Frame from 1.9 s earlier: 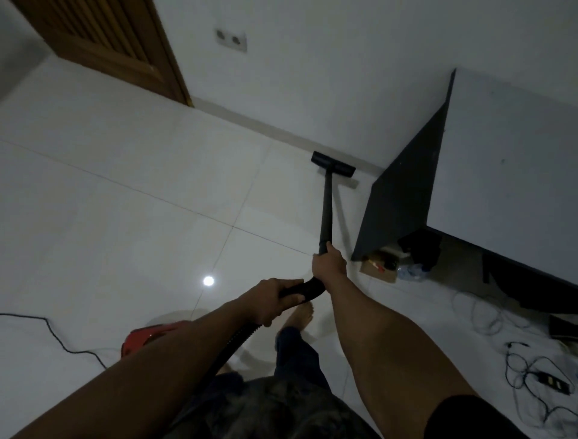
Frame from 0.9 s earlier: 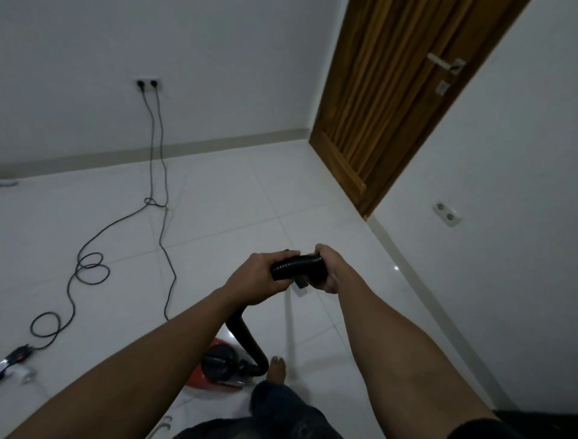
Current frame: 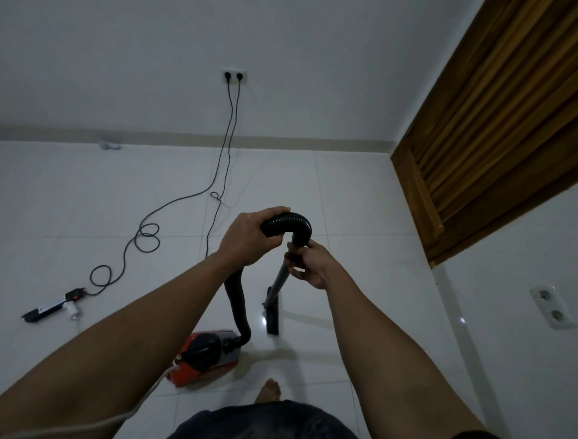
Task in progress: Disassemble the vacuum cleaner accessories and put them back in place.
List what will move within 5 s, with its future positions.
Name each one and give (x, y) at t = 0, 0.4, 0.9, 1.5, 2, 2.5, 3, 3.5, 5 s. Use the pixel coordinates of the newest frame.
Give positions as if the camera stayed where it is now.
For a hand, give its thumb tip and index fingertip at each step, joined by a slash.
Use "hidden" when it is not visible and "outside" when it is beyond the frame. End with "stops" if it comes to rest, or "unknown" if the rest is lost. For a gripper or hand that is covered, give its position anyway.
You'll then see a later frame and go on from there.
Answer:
black vacuum hose and wand with floor nozzle: (298, 239) (290, 243) (278, 251) (240, 279) (235, 274) (216, 291) (218, 303) (213, 314) (239, 307)
left hand: (280, 236)/(288, 208) (269, 240)/(272, 212) (242, 262)/(234, 240) (187, 314)/(179, 305) (184, 317)/(178, 305) (167, 337)/(173, 318) (197, 327)/(204, 319) (199, 325)/(205, 313) (203, 350)/(193, 342)
right hand: (288, 248)/(289, 245) (279, 245)/(282, 247) (269, 251)/(274, 254) (229, 278)/(236, 281) (223, 273)/(235, 273) (217, 282)/(235, 280) (219, 306)/(226, 303) (207, 318)/(222, 306) (228, 310)/(235, 307)

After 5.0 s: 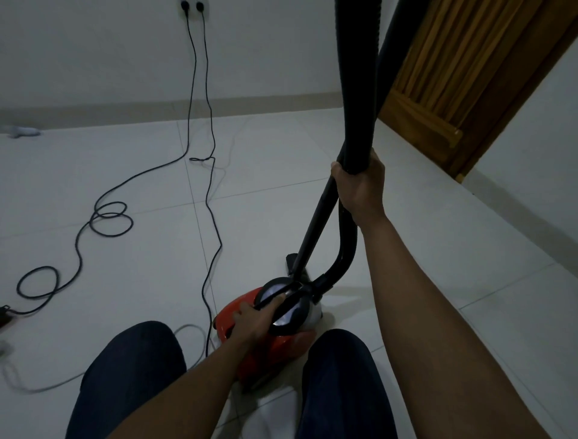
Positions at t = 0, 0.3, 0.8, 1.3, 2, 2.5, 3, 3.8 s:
red canister vacuum cleaner: (271, 328) (269, 326) (268, 325) (266, 318) outside outside outside outside
black vacuum hose and wand with floor nozzle: (356, 149) (350, 151) (348, 154) (356, 137) outside outside outside outside
left hand: (283, 293)/(248, 304) (274, 288)/(243, 300) (284, 297)/(274, 295) (284, 293)/(281, 293) outside outside outside outside
right hand: (333, 166)/(344, 157) (330, 165)/(341, 155) (326, 164)/(339, 156) (335, 149)/(343, 147) outside outside outside outside

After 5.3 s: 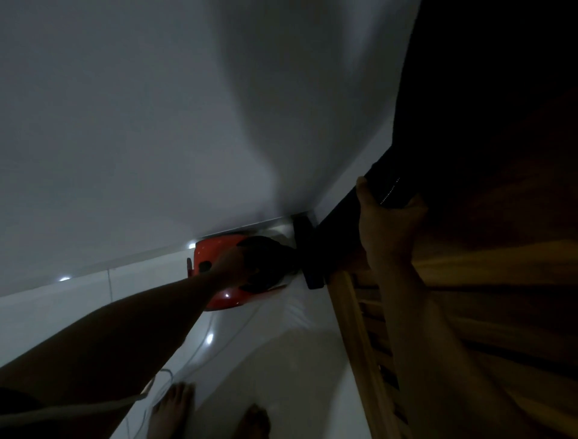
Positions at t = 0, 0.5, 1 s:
red canister vacuum cleaner: hidden (242, 270) (231, 276)
black vacuum hose and wand with floor nozzle: hidden (381, 181) (413, 92)

